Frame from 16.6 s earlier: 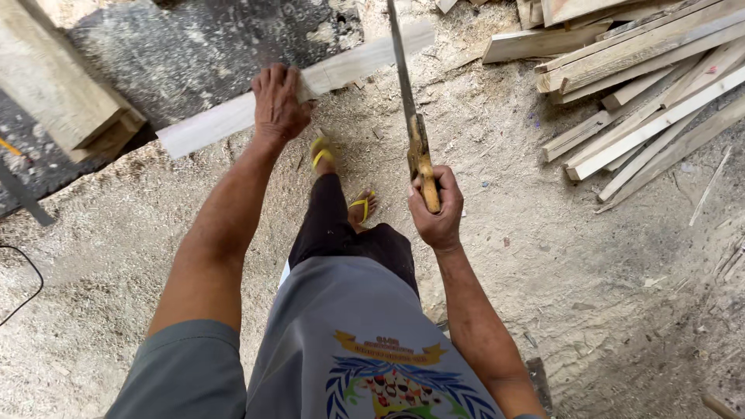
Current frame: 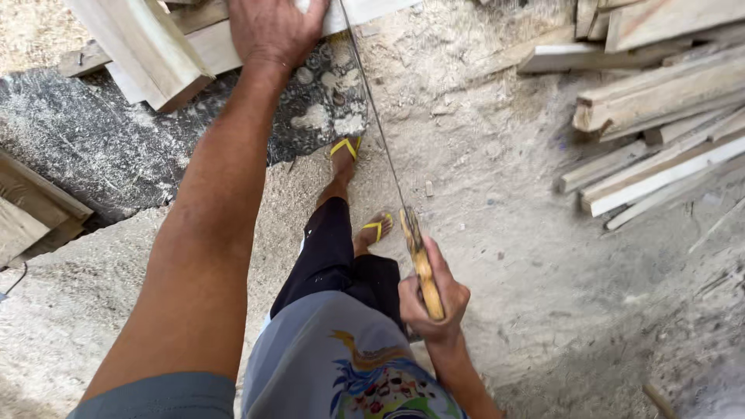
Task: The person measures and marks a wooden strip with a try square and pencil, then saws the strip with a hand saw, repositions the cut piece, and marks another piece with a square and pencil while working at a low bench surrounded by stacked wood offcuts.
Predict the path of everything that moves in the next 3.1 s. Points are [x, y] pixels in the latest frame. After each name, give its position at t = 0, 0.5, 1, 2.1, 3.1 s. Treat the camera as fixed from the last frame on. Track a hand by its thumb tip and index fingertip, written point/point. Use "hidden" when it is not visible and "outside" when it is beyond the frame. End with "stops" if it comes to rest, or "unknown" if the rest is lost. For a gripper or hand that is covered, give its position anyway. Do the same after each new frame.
hand saw with wooden handle: [390, 163] [384, 146] [355, 55] [358, 109] [361, 128]
pale wooden strip: hidden hidden [307, 25] [229, 51] [270, 62]
right hand: [412, 248]/[426, 211] [403, 232]/[417, 194] [368, 130]/[381, 85] [355, 163]/[375, 129] [356, 179]/[375, 151]

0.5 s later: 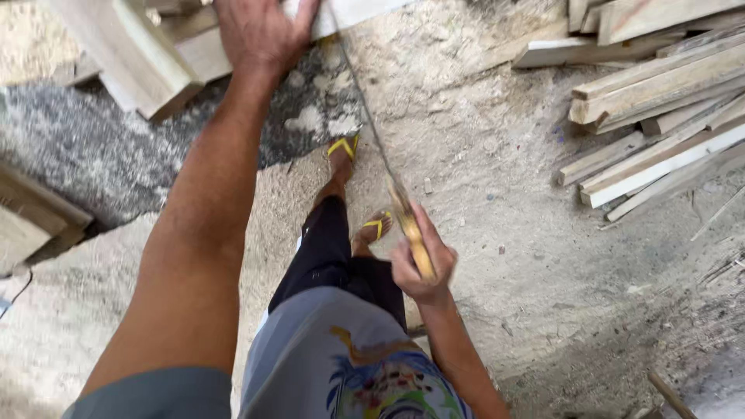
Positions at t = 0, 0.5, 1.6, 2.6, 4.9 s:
hand saw with wooden handle: [378, 145] [348, 66] [351, 152] [367, 174] [375, 215]
pale wooden strip: hidden [298, 30] [225, 69] [270, 81] [253, 73]
right hand: [399, 231]/[412, 192] [361, 130]/[373, 85] [350, 163]/[369, 128] [352, 179]/[370, 151] [361, 218]/[377, 199]

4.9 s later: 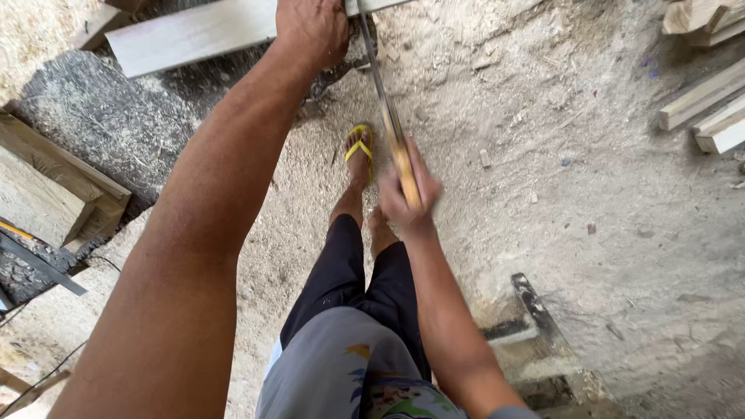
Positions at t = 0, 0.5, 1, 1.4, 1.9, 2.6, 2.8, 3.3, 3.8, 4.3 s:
hand saw with wooden handle: [385, 102] [381, 98] [424, 58] outside outside [189, 106] [214, 33] outside outside outside
pale wooden strip: [262, 21] [266, 18] [233, 28] [190, 63] stops
short pale wooden offcut: hidden hidden hidden outside outside outside outside outside [305, 120] [57, 203]
left hand: [333, 21]/[329, 23] [339, 20]/[332, 10] [343, 28]/outside [264, 54]/[250, 11] [302, 15]/outside [279, 149]/[216, 133] [290, 119]/[223, 87] outside [290, 184]/[307, 161] [58, 253]/[69, 243]
right hand: [394, 165]/[409, 135] [388, 153]/[407, 118] [423, 139]/[445, 96] [327, 98]/[321, 50] [421, 9]/outside outside outside outside [325, 233]/[319, 174] [132, 288]/[48, 261]

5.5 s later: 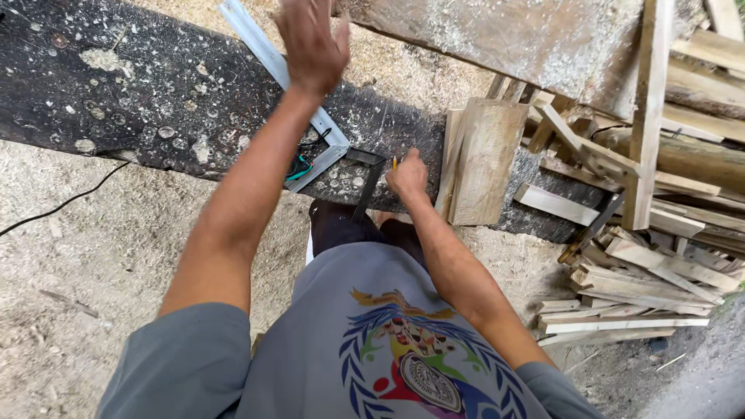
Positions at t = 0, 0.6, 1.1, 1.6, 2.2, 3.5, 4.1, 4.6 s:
pale wooden strip: [559, 206] [559, 206] [559, 206] [560, 204] [527, 215] [486, 182] [470, 181] [477, 185]
yellow pencil: [395, 164] [420, 169] [518, 242] [536, 281] [559, 246] hidden hidden [483, 184]
right hand: [391, 163]/[405, 150] [411, 173]/[420, 150] [503, 234]/[500, 230] [528, 270]/[533, 266] [554, 233]/[547, 226] [517, 188]/[518, 186] [538, 186]/[527, 177] [472, 173]/[463, 170]

